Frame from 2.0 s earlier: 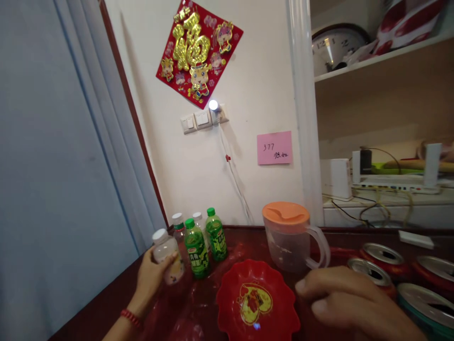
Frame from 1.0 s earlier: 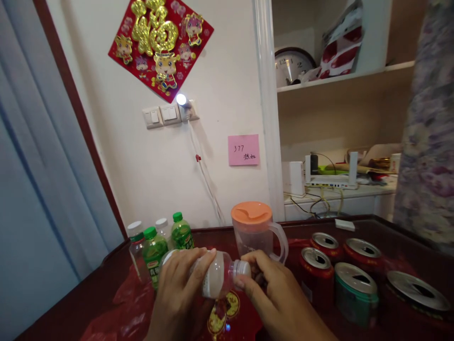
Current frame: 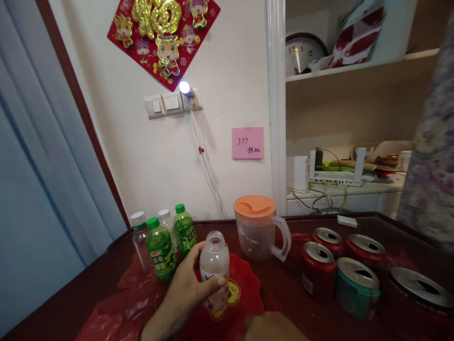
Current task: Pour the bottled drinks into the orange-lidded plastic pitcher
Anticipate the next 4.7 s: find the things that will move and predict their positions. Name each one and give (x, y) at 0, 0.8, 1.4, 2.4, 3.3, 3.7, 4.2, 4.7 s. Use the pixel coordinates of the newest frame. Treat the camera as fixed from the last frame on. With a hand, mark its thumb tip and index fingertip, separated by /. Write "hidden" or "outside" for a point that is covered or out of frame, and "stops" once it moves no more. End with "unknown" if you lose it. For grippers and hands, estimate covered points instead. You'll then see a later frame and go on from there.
orange-lidded plastic pitcher: (256, 228) (256, 228) (259, 234) (252, 244) (226, 256) (238, 249) (232, 248) (226, 250)
left hand: (223, 277)/(214, 245) (223, 280)/(215, 249) (221, 290)/(214, 253) (212, 300)/(209, 258) (212, 299)/(208, 260) (215, 301)/(209, 261) stops
right hand: (251, 336)/outside (282, 225)/(284, 219) (288, 232)/(286, 241) (268, 198)/(282, 211) (230, 205)/(254, 216) (238, 204)/(260, 212) (224, 202)/(249, 204) (217, 202)/(241, 201)

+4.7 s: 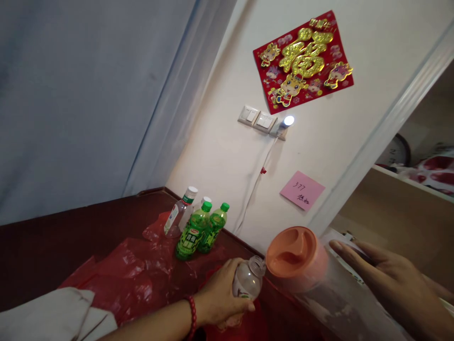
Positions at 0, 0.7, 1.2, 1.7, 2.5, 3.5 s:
orange-lidded plastic pitcher: (323, 285) (328, 285) (332, 284) (335, 283) stops
right hand: (334, 243)/(328, 248) (339, 242)/(337, 255) unknown

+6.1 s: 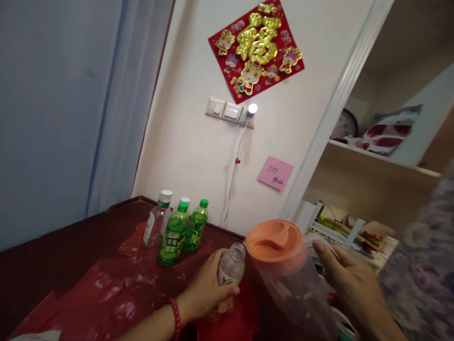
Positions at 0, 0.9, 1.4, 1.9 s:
orange-lidded plastic pitcher: (287, 279) outside stops
left hand: (232, 289)/(234, 258) (242, 278)/(235, 248) (245, 278)/(238, 249) (243, 281)/(239, 253)
right hand: (314, 244)/(318, 264) outside/(380, 335) unknown

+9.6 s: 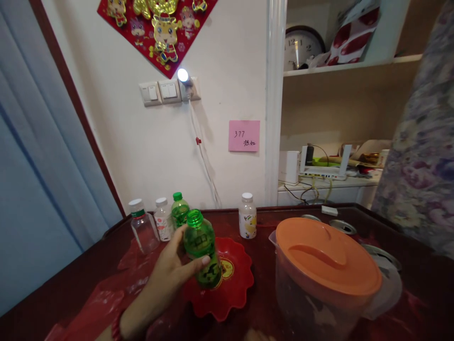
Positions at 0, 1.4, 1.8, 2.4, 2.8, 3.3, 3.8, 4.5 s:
orange-lidded plastic pitcher: (321, 281) hidden hidden (268, 236) (243, 230) (227, 222) (234, 216) (232, 212)
green plastic bottle: (202, 250) (206, 254) stops
left hand: (208, 253)/(199, 225) (211, 257)/(205, 231) (209, 262)/(204, 231) (207, 267)/(202, 234) (205, 269)/(201, 235) stops

